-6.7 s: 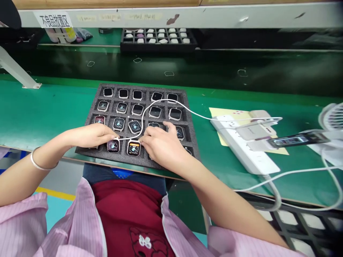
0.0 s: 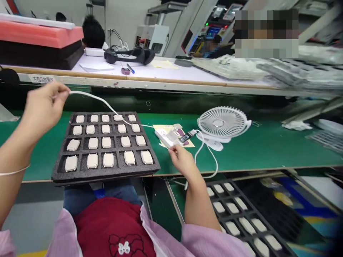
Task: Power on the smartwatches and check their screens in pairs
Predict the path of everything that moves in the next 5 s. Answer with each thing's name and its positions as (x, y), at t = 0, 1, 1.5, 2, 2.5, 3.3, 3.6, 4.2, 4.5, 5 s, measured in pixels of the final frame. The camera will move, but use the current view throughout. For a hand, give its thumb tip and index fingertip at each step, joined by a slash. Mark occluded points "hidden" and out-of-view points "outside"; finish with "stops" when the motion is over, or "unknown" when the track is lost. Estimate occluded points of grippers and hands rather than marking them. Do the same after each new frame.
white magnetic charging cable: (110, 107) (123, 108) (126, 104) (96, 111) (97, 112) (117, 108) (117, 109) (117, 110) (116, 111) (107, 111)
white charging cable with USB tester: (213, 168) (185, 131) (185, 131) (185, 132) (186, 134) (185, 134) (184, 134) (180, 128) (179, 129) (182, 131)
left hand: (69, 129)/(74, 126) (83, 120)/(84, 122) (82, 120)/(83, 118) (84, 111)/(83, 119) (84, 112)/(82, 117) (96, 115)/(95, 115) (98, 111)/(97, 119) (96, 110)/(97, 120) (96, 111)/(97, 120) (97, 112)/(96, 119)
right hand: (168, 150)/(170, 153) (160, 138)/(158, 140) (139, 118)/(135, 119) (138, 116)/(136, 119) (137, 116)/(136, 121) (137, 115)/(136, 120) (137, 114)/(136, 120) (128, 116)/(127, 119) (118, 120)/(120, 124) (128, 113)/(124, 117)

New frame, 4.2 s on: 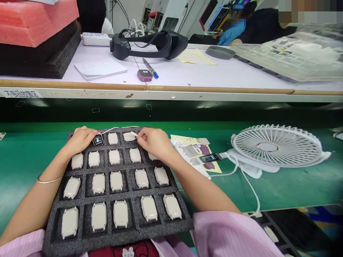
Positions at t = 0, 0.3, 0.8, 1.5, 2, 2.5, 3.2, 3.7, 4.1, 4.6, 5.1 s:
white magnetic charging cable: (126, 127) (124, 128) (113, 129) (131, 123) (145, 124) (146, 125) (119, 113) (125, 130) (126, 128) (123, 130) (127, 129)
white charging cable with USB tester: (228, 173) (226, 175) (227, 175) (228, 176) (233, 174) (231, 176) (231, 177) (226, 179) (228, 178) (226, 181) (224, 179)
left hand: (98, 131)/(100, 140) (98, 131)/(99, 140) (99, 133)/(99, 139) (113, 142)/(115, 135) (115, 132)/(108, 141) (114, 132)/(109, 141) (93, 112)/(90, 112) (79, 166)/(79, 167) (77, 159)/(75, 154) (80, 155)/(78, 163) (80, 155)/(80, 160)
right hand: (142, 136)/(139, 139) (128, 141)/(129, 145) (141, 131)/(135, 134) (136, 133)/(134, 137) (162, 142)/(159, 146) (164, 152)/(158, 153) (158, 149)/(154, 152) (158, 150)/(154, 154) (160, 144)/(155, 146) (144, 153)/(141, 156) (139, 152)/(137, 156)

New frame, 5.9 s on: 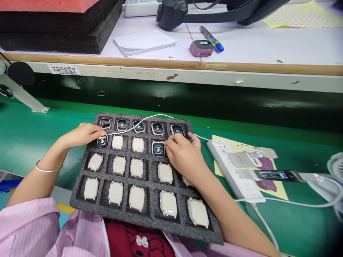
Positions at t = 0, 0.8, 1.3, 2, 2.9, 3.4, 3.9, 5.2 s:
white magnetic charging cable: (155, 115) (162, 115) (163, 113) (159, 115) (138, 137) (128, 143) (136, 130) (153, 124)
white charging cable with USB tester: (295, 203) (301, 203) (307, 206) (299, 206) hidden hidden (157, 146) (272, 203)
square smartwatch: (95, 161) (95, 161) (95, 161) (95, 161) (95, 161) (92, 163) (88, 166) (94, 163)
left hand: (106, 134)/(102, 140) (118, 144)/(119, 140) (123, 136)/(112, 145) (122, 136)/(118, 141) (90, 165)/(91, 166) (96, 168)/(97, 165) (96, 157)/(97, 164) (102, 154)/(101, 154)
right hand: (166, 143)/(162, 146) (168, 142)/(164, 147) (149, 147)/(147, 152) (146, 141)/(144, 145) (145, 143)/(144, 145) (141, 142)/(144, 147) (165, 147)/(165, 148) (198, 177)/(190, 173)

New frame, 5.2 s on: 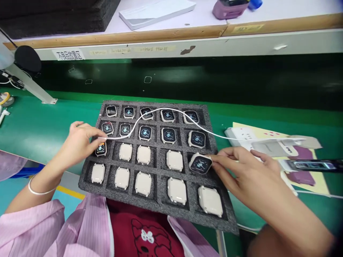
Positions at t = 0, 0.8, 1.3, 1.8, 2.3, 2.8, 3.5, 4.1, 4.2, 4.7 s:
white magnetic charging cable: (163, 109) (187, 102) (179, 102) (180, 102) (183, 91) (186, 92) (200, 88) (200, 89) (201, 89) (203, 89)
white charging cable with USB tester: (311, 193) outside outside (338, 189) outside (342, 201) outside outside stops
square smartwatch: (101, 148) hidden hidden hidden hidden (105, 132) stops
square smartwatch: (125, 151) (124, 151) (126, 153) (125, 153) (127, 139) hidden hidden hidden hidden hidden
square smartwatch: (144, 154) (144, 154) (144, 154) (144, 154) (144, 154) (145, 141) stops
square smartwatch: (175, 160) (175, 160) (176, 162) (173, 160) (171, 144) stops
square smartwatch: (200, 163) (196, 146) stops
square smartwatch: (210, 201) (210, 201) (210, 201) (210, 201) (210, 201) (210, 201) (210, 201) (206, 178) stops
left hand: (109, 140)/(108, 141) (128, 148)/(127, 149) (131, 146)/(129, 153) (129, 145)/(131, 150) (131, 131)/(132, 136) (147, 144)/(148, 146) (156, 134)/(146, 140) stops
right hand: (215, 163)/(204, 161) (217, 153)/(214, 160) (193, 157)/(184, 161) (183, 151)/(177, 154) (181, 136)/(175, 139) (183, 136)/(177, 140) (239, 182)/(231, 184) (225, 171)/(213, 173) stops

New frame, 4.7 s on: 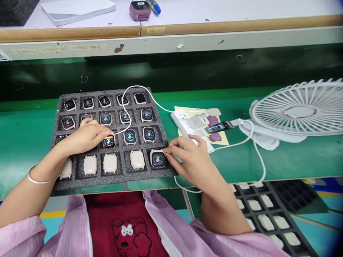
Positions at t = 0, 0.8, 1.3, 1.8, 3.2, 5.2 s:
white magnetic charging cable: (138, 86) (121, 113) (124, 116) (121, 114) (107, 116) (194, 206)
white charging cable with USB tester: (230, 146) (216, 150) (217, 152) (215, 153) (195, 157) (189, 164)
square smartwatch: (137, 159) (137, 159) (137, 157) (136, 163) hidden (131, 165)
left hand: (111, 133)/(108, 142) (58, 151)/(55, 151) (67, 173)/(67, 168) (60, 163)/(68, 164) (67, 161)/(72, 160) (134, 210)/(130, 215)
right hand: (167, 150)/(163, 153) (147, 163)/(140, 165) (147, 152)/(140, 155) (143, 154)/(142, 159) (118, 156)/(119, 160) (196, 157)/(193, 149)

